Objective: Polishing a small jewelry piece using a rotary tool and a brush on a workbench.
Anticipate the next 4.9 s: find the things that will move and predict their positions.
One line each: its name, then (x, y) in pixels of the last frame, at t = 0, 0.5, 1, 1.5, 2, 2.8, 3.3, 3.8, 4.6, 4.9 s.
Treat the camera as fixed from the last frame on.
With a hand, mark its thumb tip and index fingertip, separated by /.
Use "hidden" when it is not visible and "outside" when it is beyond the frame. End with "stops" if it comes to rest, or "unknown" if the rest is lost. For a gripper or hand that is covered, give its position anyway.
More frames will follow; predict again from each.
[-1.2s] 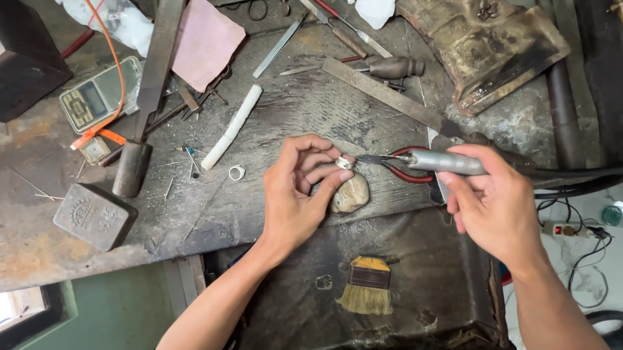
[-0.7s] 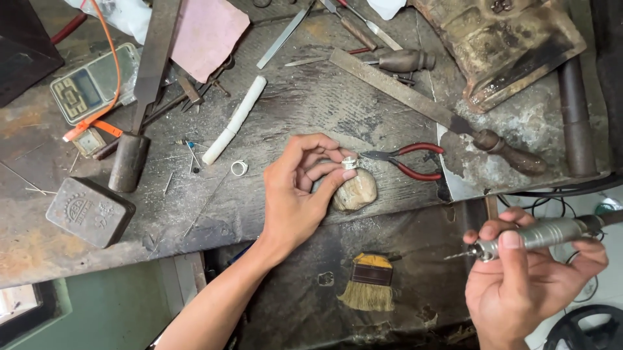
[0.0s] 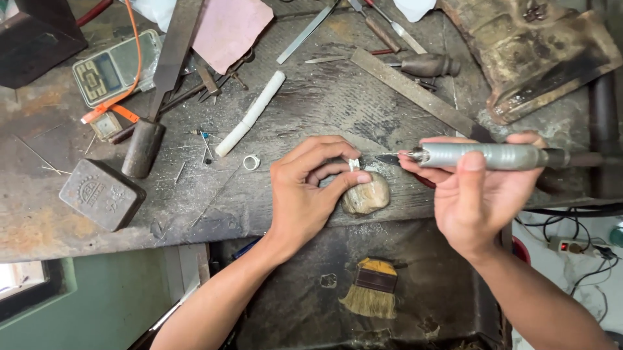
silver rotary tool handpiece: (479, 157) (463, 158) (462, 156) (462, 156) (462, 155) (453, 157) (451, 156) (451, 156) (456, 159) (467, 165)
left hand: (369, 176)/(359, 158) (371, 176)/(361, 158) (369, 175)/(359, 150) (370, 177)/(359, 154) (370, 176)/(361, 156) (371, 176)/(362, 156) (370, 176)/(361, 157) (370, 176)/(359, 156) (369, 177)/(359, 153) (346, 170)/(343, 145)
right hand: (469, 160)/(507, 136) (450, 163)/(485, 131) (449, 162)/(483, 132) (449, 161)/(481, 132) (447, 161)/(481, 132) (442, 164)/(479, 134) (442, 166)/(481, 130) (441, 164)/(477, 132) (444, 164)/(477, 134) (453, 167)/(490, 141)

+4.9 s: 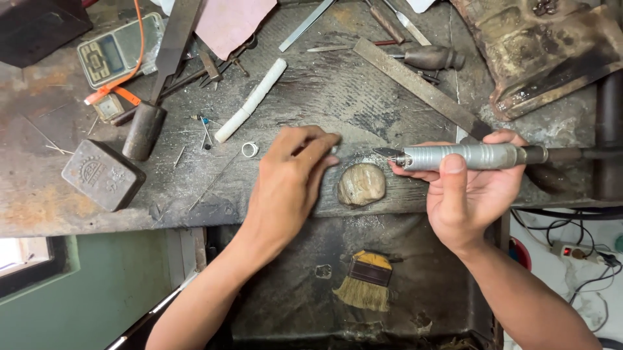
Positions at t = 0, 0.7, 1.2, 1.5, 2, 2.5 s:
silver rotary tool handpiece: (462, 157) (476, 164) (449, 173) (484, 157) (486, 149) (485, 150)
silver ring: (340, 151) (310, 150) (310, 150) (310, 150) (363, 155) (364, 160)
white wax stick: (252, 101) (278, 104) (354, 163) (253, 108) stops
left hand: (341, 158)/(339, 134) (265, 146)/(266, 135) (330, 200)/(334, 179) (268, 145)/(265, 119) (374, 167)/(370, 146) (364, 173)/(366, 164)
right hand: (448, 159)/(486, 134) (457, 167)/(504, 149) (439, 177)/(479, 159) (479, 156)/(515, 141) (469, 151)/(511, 133) (458, 159)/(479, 132)

